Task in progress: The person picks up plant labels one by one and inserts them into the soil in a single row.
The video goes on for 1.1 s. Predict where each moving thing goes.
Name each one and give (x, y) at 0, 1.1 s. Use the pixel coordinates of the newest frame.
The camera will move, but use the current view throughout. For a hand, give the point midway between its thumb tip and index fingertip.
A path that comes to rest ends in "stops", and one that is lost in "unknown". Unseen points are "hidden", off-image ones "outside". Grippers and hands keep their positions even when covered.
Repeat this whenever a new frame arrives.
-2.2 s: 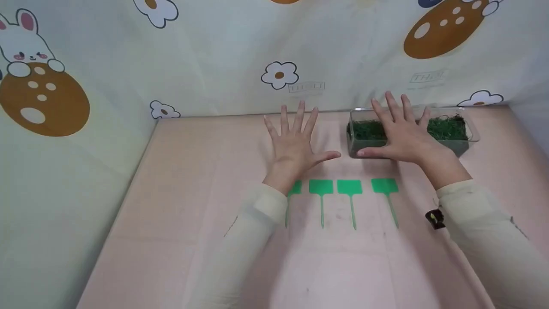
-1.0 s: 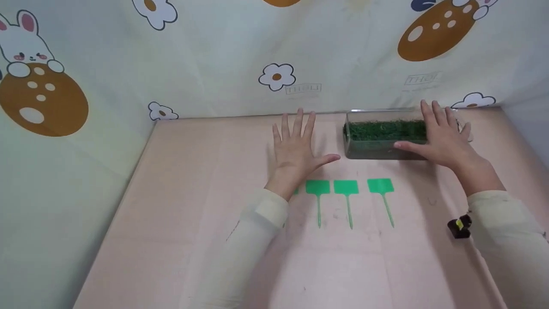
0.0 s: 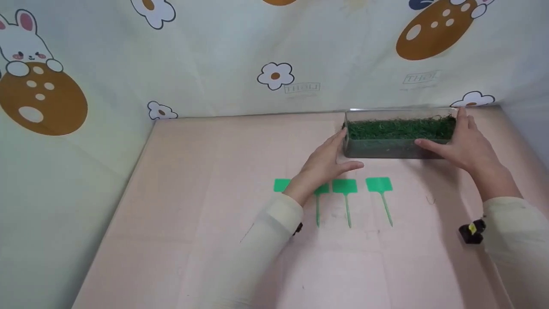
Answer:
clear rectangular planter with green grass: (403, 135) (391, 136)
left hand: (351, 148) (339, 150)

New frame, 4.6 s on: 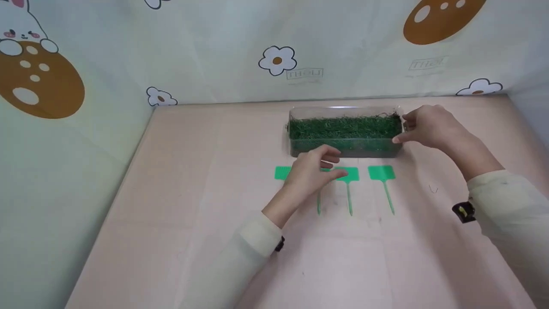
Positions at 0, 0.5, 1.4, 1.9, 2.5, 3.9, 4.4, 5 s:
green T-shaped plant label: (383, 178) (383, 178) (388, 175) (386, 172) (392, 161) (396, 111) (392, 114) (391, 117)
left hand: (341, 165) (367, 182) (385, 195) (376, 191) (370, 173) (388, 121) (380, 126) (381, 127)

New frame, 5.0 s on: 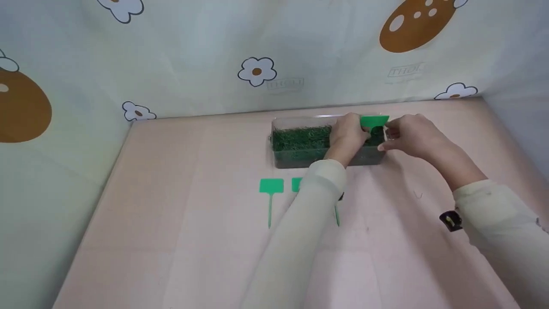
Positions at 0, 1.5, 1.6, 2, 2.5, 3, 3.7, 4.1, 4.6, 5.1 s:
green T-shaped plant label: (336, 210) (336, 210) (336, 210) (336, 210) (336, 210) (336, 210) (338, 194) (347, 215) (347, 216) (345, 220)
left hand: (363, 135) (349, 126) (350, 127) (344, 137) (337, 162) (340, 199) (327, 204) stops

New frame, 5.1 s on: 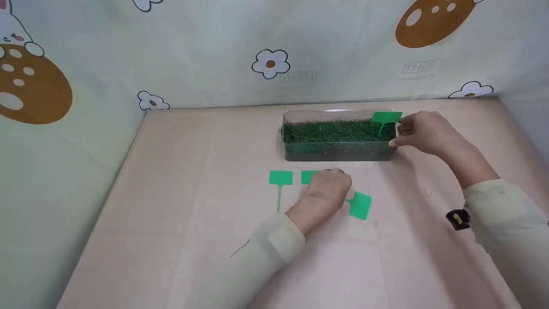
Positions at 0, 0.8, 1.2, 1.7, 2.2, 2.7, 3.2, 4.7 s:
green T-shaped plant label: (358, 205) (359, 198) (366, 185) (360, 147) (358, 107) (358, 113) (356, 117) (356, 120)
left hand: (337, 194) (339, 196) (346, 188) (349, 159) (356, 117) (356, 119) (352, 125) (351, 128)

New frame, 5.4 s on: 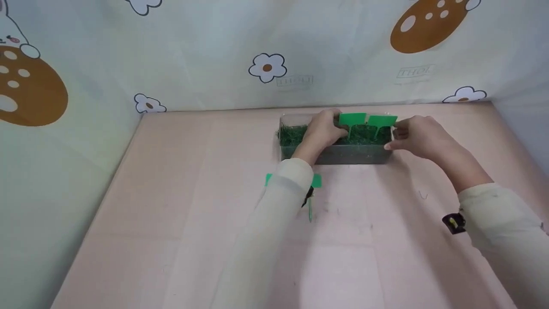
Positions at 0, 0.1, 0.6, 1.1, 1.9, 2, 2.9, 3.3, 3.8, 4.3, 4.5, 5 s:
green T-shaped plant label: (315, 184) (315, 184) (315, 184) (315, 184) (315, 184) (314, 185) (319, 192) (323, 196) (334, 189) (328, 146) (322, 129) (328, 111)
left hand: (344, 130) (342, 127) (337, 118) (342, 127) (306, 192) (307, 194) (299, 203) (292, 208) (301, 204) (313, 168) (315, 147) (323, 134)

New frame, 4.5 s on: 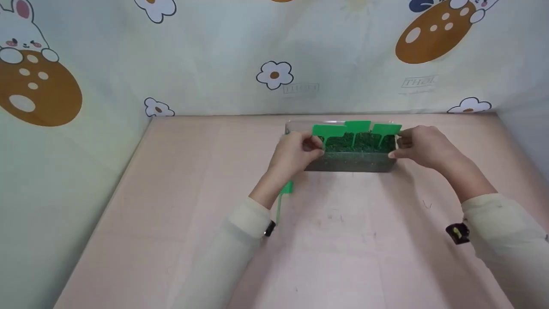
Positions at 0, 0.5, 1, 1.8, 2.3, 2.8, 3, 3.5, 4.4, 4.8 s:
green T-shaped plant label: (327, 135) (333, 118) (330, 125) (335, 124) (326, 128) stops
left hand: (320, 153) (328, 140) (322, 146) (330, 140) (320, 140) (320, 141) (321, 141) (322, 142) (307, 119) (294, 122)

